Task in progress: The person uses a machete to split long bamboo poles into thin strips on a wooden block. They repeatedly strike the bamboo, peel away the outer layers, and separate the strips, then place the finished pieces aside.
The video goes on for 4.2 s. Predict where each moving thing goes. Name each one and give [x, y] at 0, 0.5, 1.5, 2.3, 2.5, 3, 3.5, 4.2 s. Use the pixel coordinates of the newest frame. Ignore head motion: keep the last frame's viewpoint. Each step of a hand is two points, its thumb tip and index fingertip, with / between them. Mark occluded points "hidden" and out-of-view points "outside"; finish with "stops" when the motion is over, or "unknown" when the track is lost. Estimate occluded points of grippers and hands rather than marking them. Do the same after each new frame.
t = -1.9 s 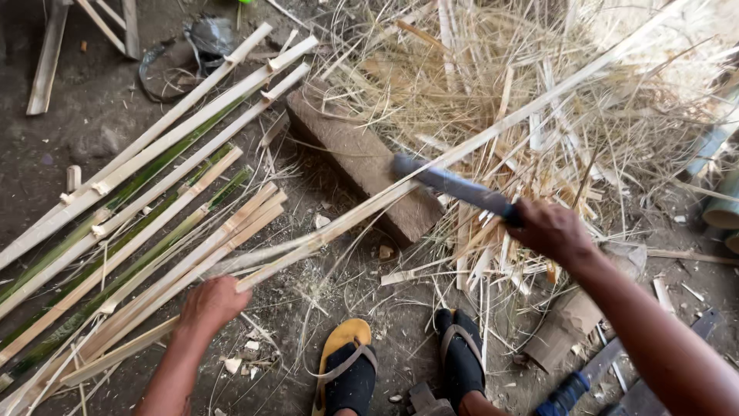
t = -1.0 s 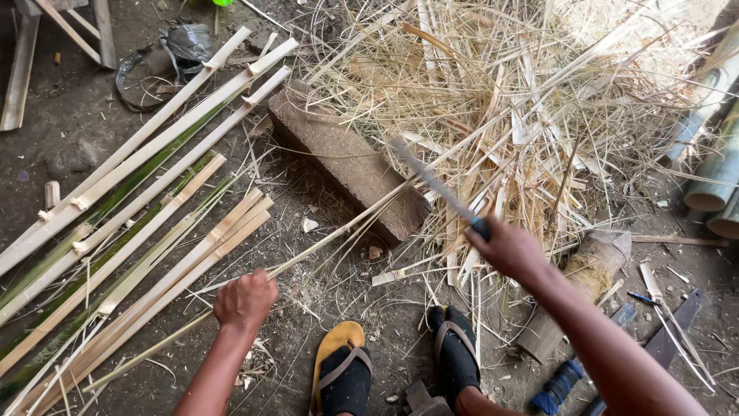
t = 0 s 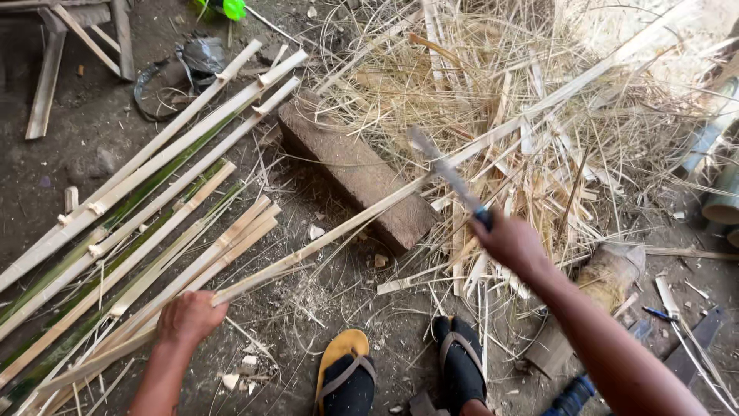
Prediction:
machete with blue-black handle: [454, 180] [490, 164] [417, 198] [508, 154] [454, 179] [436, 190] [483, 162] [444, 188]
long thin bamboo strip: [381, 207] [383, 197] [388, 192] [379, 200] [388, 200] [398, 188] [374, 206] [385, 206]
left hand: [224, 294]/[213, 302] [243, 292]/[234, 297] [272, 283]/[262, 299] [227, 308]/[221, 322] [265, 285]/[253, 304] [296, 269]/[285, 284] [264, 295]/[241, 299] [303, 259]/[293, 278]
right hand: [474, 222]/[486, 228] [504, 205]/[525, 214] [451, 244]/[467, 249] [518, 195]/[538, 201] [480, 219]/[496, 226] [447, 242]/[466, 250] [498, 205]/[520, 215] [468, 230]/[483, 233]

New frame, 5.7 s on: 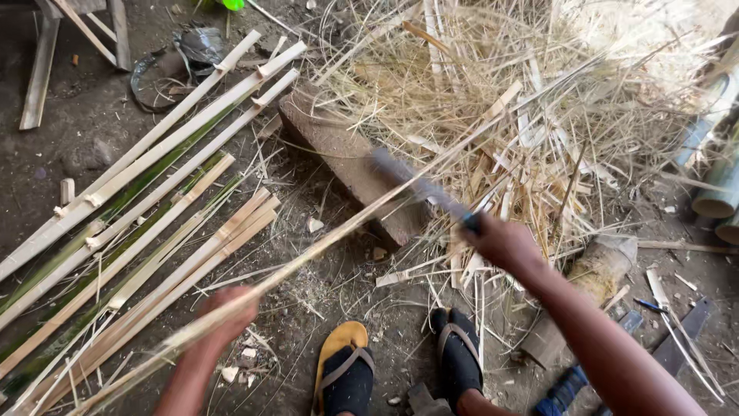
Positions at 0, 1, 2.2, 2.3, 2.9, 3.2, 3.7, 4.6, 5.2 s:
machete with blue-black handle: [428, 190] [369, 261] [505, 159] [488, 148] [487, 158] [546, 147] [430, 207] [398, 221] [488, 161]
long thin bamboo strip: [375, 207] [388, 201] [373, 206] [373, 196] [363, 206] [361, 213] [373, 207] [369, 218] [352, 211]
left hand: [254, 291]/[251, 306] [291, 272]/[288, 285] [214, 306]/[209, 319] [234, 293]/[229, 306] [227, 300]/[216, 312] [198, 319]/[195, 329] [316, 250]/[307, 256] [275, 281]/[270, 293] [233, 295]/[221, 303]
right hand: [464, 236]/[475, 236] [411, 303]/[431, 289] [518, 199]/[542, 203] [505, 196]/[518, 211] [497, 203]/[523, 212] [547, 188]/[576, 194] [451, 262]/[470, 267] [435, 259]/[451, 259] [505, 210]/[530, 208]

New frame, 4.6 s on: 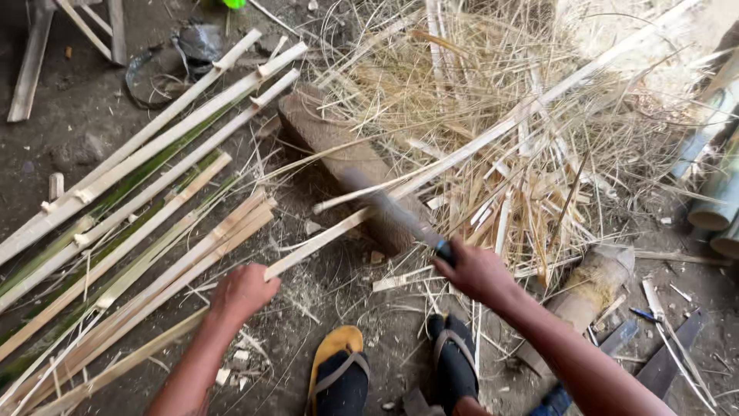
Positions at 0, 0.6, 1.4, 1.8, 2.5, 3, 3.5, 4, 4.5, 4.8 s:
machete with blue-black handle: [400, 216] [494, 155] [364, 263] [445, 188] [447, 176] [457, 168] [416, 205] [369, 236] [391, 250] [423, 220]
long thin bamboo strip: [369, 211] [352, 203] [375, 214] [365, 211] [365, 203] [357, 209] [368, 210] [347, 215] [364, 234] [371, 223]
left hand: [272, 275]/[267, 287] [229, 290]/[216, 298] [301, 250]/[297, 263] [270, 272]/[265, 286] [326, 238]/[323, 243] [240, 284]/[238, 295] [358, 222]/[351, 232] [298, 252]/[297, 263] [295, 275]/[291, 285] [285, 282]/[281, 290]
right hand: [438, 257]/[453, 256] [510, 207]/[535, 205] [414, 282]/[437, 272] [466, 239]/[483, 244] [457, 230]/[478, 234] [472, 209]/[493, 206] [442, 257]/[461, 256] [425, 269]/[444, 258] [432, 300]/[446, 291] [451, 275]/[470, 270]

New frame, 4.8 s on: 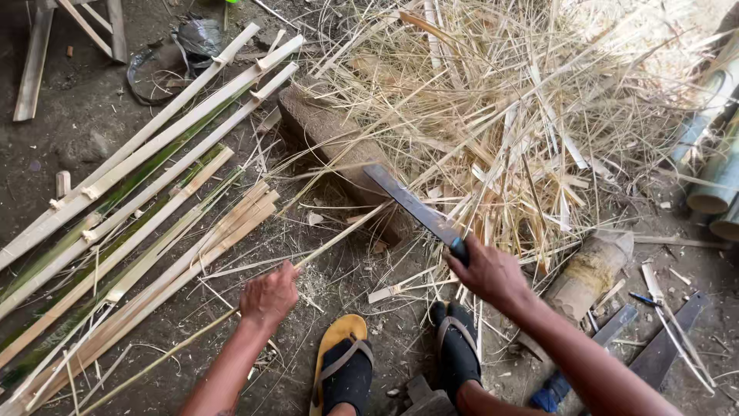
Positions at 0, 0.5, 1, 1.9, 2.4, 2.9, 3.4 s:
machete with blue-black handle: [419, 211] [484, 156] [495, 155] [379, 244] [423, 193] [377, 241] [390, 227]
long thin bamboo strip: [369, 216] [364, 213] [359, 213] [355, 222] [341, 224] [338, 227] [334, 229]
left hand: [286, 274]/[282, 282] [267, 282]/[259, 288] [248, 285]/[243, 286] [311, 251]/[306, 259] [294, 260]/[287, 271] [310, 246]/[306, 256] [289, 263]/[286, 269]
right hand: [446, 263]/[465, 260] [501, 204]/[523, 208] [511, 198]/[524, 206] [427, 280]/[444, 272] [453, 248]/[465, 246] [428, 275]/[442, 262] [441, 268]/[459, 266]

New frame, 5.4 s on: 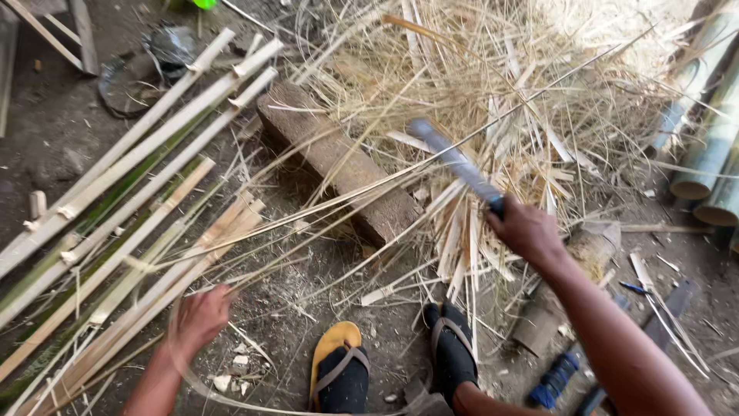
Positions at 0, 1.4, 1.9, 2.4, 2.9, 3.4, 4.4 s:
machete with blue-black handle: [461, 166] [379, 240] [366, 251] [435, 182] [440, 181] [454, 169] [373, 229]
long thin bamboo strip: [294, 248] [341, 236] [330, 247] [329, 230] [315, 256] [308, 252] [325, 238]
left hand: [232, 294]/[228, 294] [296, 280]/[296, 281] [281, 284]/[282, 289] [274, 291]/[267, 302] [247, 310]/[242, 319] [214, 331]/[215, 331] [317, 252]/[314, 257]
right hand: [478, 217]/[494, 213] [432, 272]/[447, 266] [419, 287]/[434, 275] [458, 243]/[473, 246] [456, 238]/[472, 236] [474, 225]/[493, 224] [414, 278]/[436, 269]

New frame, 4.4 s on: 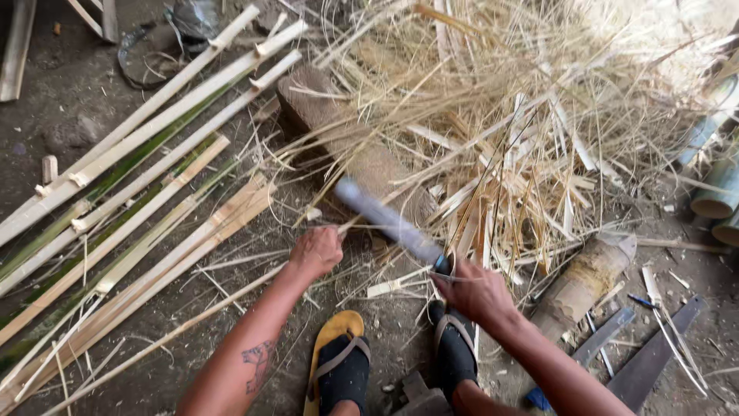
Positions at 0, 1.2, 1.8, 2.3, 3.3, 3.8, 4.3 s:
machete with blue-black handle: [395, 226] [469, 161] [559, 144] [385, 223] [446, 200] [497, 169] [380, 236]
long thin bamboo strip: [343, 229] [317, 233] [287, 253] [319, 238] [308, 244] [337, 236] [343, 233]
left hand: [334, 242]/[329, 247] [242, 285]/[236, 300] [256, 282]/[248, 300] [317, 248]/[308, 255] [225, 307]/[213, 320] [301, 260]/[299, 265] [314, 259]/[315, 259]
right hand: [431, 281]/[453, 275] [493, 225]/[509, 224] [565, 194]/[585, 211] [411, 283]/[430, 280] [502, 231]/[522, 230] [508, 226]/[525, 238] [413, 286]/[434, 279]

